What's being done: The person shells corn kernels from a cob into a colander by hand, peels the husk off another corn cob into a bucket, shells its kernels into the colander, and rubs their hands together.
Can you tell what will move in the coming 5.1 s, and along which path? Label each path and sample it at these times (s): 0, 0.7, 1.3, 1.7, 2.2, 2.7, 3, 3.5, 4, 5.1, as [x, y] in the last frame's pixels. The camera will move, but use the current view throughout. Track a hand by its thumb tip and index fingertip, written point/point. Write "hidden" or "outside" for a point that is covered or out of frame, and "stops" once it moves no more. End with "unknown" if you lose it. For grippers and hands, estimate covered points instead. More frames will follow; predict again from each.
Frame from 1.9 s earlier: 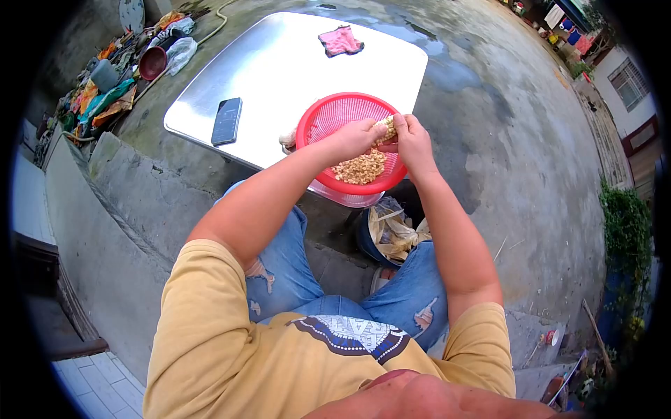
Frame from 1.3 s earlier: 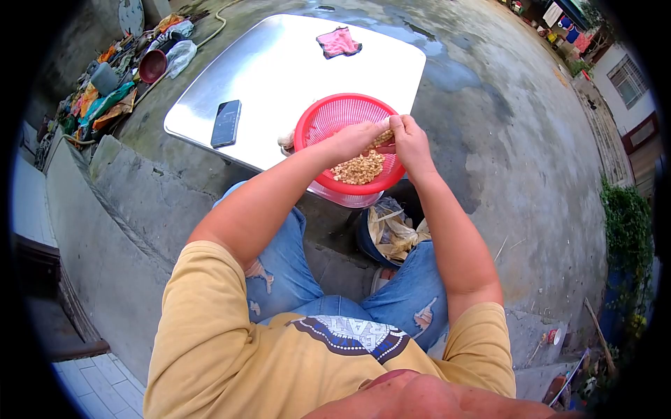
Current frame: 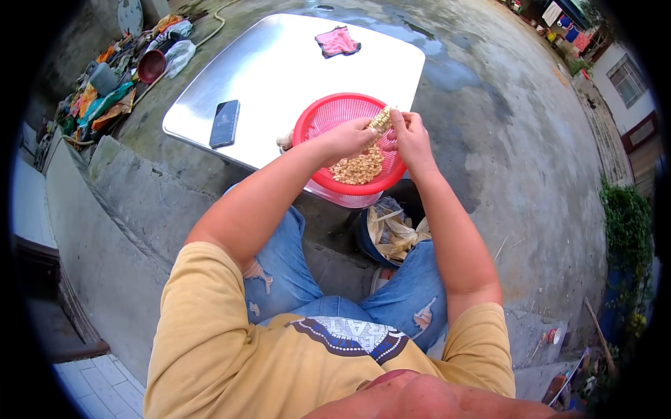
partly shelled corn cob: [372, 132] [369, 131] [370, 137] [369, 137] [364, 137] [362, 147] stops
left hand: [380, 130]/[384, 134] [373, 138]/[373, 128] [377, 141]/[374, 134] [375, 142]/[372, 129] [370, 141]/[371, 131] [382, 126]/[383, 136] [381, 126]/[383, 138] [382, 126]/[382, 137] [378, 129]/[379, 140] [373, 127]/[376, 138]
right hand: [393, 111]/[392, 119] [382, 125]/[381, 126] [383, 129]/[380, 130] [381, 126]/[379, 131] [378, 137]/[380, 131] [386, 123]/[379, 119] stops

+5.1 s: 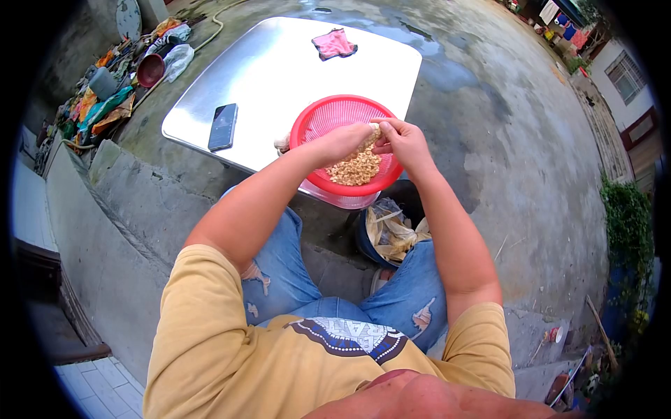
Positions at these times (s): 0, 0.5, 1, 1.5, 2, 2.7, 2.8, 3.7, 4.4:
partly shelled corn cob: [359, 149] [358, 151] [354, 149] [354, 150] [356, 148] [360, 124] [360, 123] [353, 115] [357, 114]
left hand: [369, 128]/[372, 139] [374, 132]/[374, 133] [363, 134]/[370, 142] [367, 129]/[373, 142] [367, 125]/[370, 139] [356, 115]/[330, 103] [355, 126]/[329, 113] [354, 111]/[361, 123] [359, 115]/[364, 125]
right hand: [382, 124]/[372, 123] [381, 124]/[377, 122] [377, 123]/[372, 123] [380, 120]/[376, 122] [381, 121]/[373, 124] [387, 119]/[383, 122] [392, 115]/[388, 121] [364, 129]/[362, 133] [367, 128]/[364, 133]

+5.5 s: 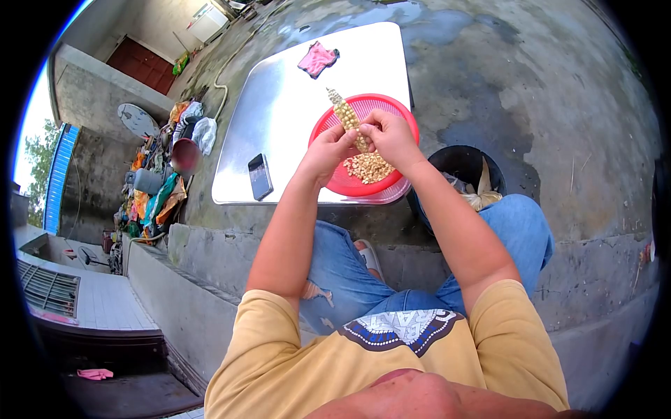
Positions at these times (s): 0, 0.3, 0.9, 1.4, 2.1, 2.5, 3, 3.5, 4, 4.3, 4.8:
left hand: [355, 129]/[362, 124] [355, 131]/[362, 127] [356, 135]/[361, 131] [355, 134]/[356, 124] [355, 134]/[357, 125] [357, 137]/[359, 129] [358, 138]/[358, 128] [360, 141]/[361, 132] [364, 142]/[364, 133] [359, 140]/[360, 132] [363, 145]/[362, 135]

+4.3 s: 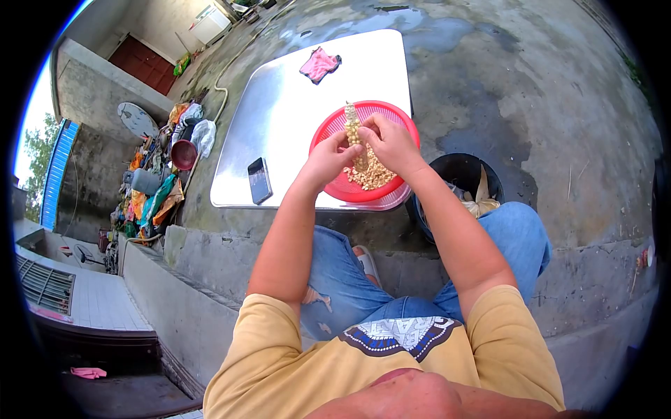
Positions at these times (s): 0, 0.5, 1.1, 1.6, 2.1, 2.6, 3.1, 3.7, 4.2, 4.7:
left hand: [361, 146]/[361, 138] [364, 151]/[364, 141] [366, 153]/[363, 142] [366, 150]/[361, 143] [365, 144]/[364, 137] [358, 135]/[367, 135] [353, 130]/[363, 132] [345, 124]/[354, 127] stops

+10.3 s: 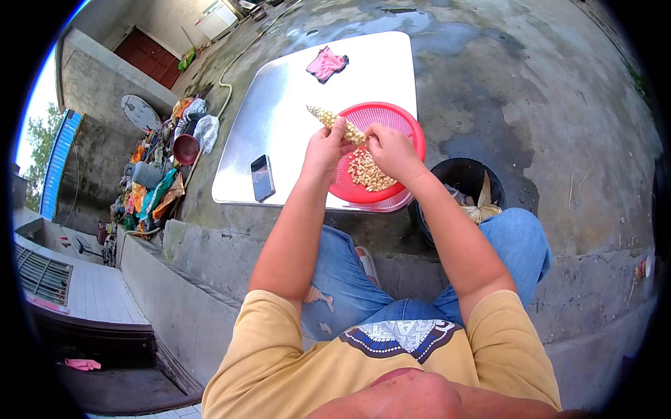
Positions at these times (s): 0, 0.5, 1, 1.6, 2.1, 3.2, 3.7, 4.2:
partly shelled corn cob: [338, 125] [341, 124] [339, 125] [343, 128] [339, 124] [354, 125] stops
left hand: [340, 116]/[350, 125] [344, 119]/[353, 126] [344, 119]/[353, 128] [344, 121]/[356, 127] [343, 116]/[350, 124] [356, 123]/[366, 127] stops

